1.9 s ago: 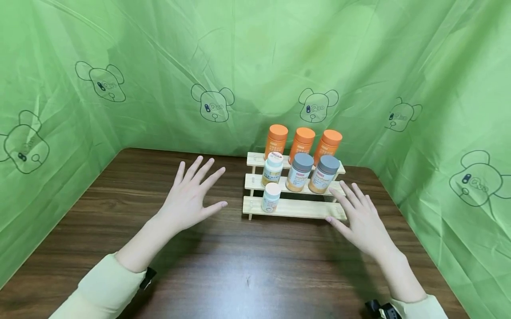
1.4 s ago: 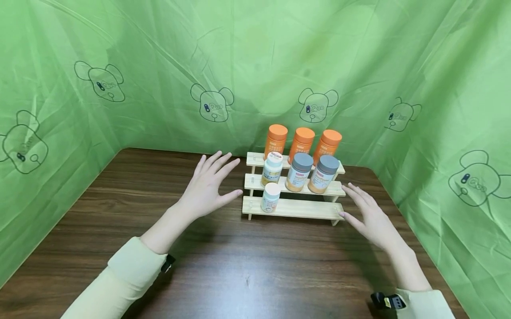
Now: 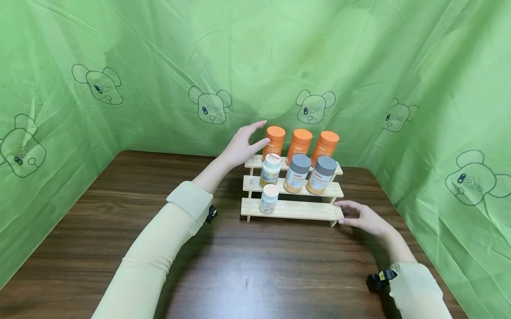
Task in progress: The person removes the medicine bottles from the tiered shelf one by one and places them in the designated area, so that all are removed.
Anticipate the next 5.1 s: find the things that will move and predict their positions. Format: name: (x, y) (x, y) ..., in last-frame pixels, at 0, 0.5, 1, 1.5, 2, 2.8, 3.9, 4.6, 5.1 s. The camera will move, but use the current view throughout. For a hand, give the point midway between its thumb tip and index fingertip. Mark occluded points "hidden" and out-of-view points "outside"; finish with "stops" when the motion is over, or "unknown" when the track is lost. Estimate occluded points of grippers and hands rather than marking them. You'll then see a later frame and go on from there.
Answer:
orange medicine bottle: (274, 143) (274, 143) (273, 143) (273, 143) (268, 140) (249, 136) (225, 149) (219, 158) (219, 163)
left hand: (267, 130) (275, 129) (275, 131) (274, 130) (269, 124) (248, 120) (221, 136) (215, 147) (214, 152)

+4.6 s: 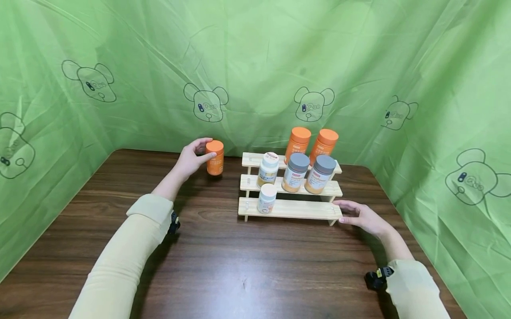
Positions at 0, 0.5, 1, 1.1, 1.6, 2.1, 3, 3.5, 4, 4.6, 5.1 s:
left hand: (211, 146) (210, 151) (208, 153) (208, 153) (208, 151) (209, 145) (226, 132) (244, 126) (264, 124) (285, 128) (297, 124)

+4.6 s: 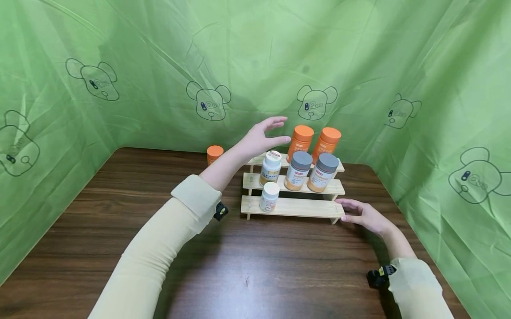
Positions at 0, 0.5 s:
left hand: (288, 126) (300, 122)

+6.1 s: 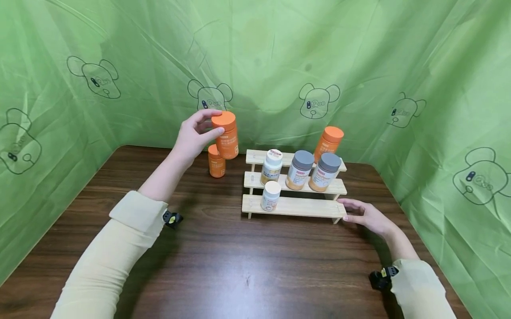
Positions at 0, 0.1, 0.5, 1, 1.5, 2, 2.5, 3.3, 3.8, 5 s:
orange medicine bottle: (226, 136) (221, 136) (203, 140) (194, 149) (195, 157) stops
left hand: (220, 119) (215, 121) (198, 127) (186, 137) (190, 147) (188, 149) (186, 147) (198, 131) (213, 127) (283, 117)

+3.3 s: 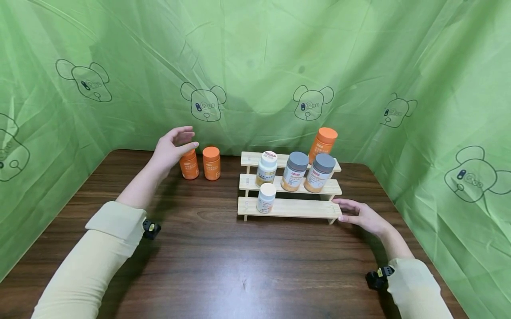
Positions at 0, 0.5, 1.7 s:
left hand: (192, 134) (207, 129) (277, 118)

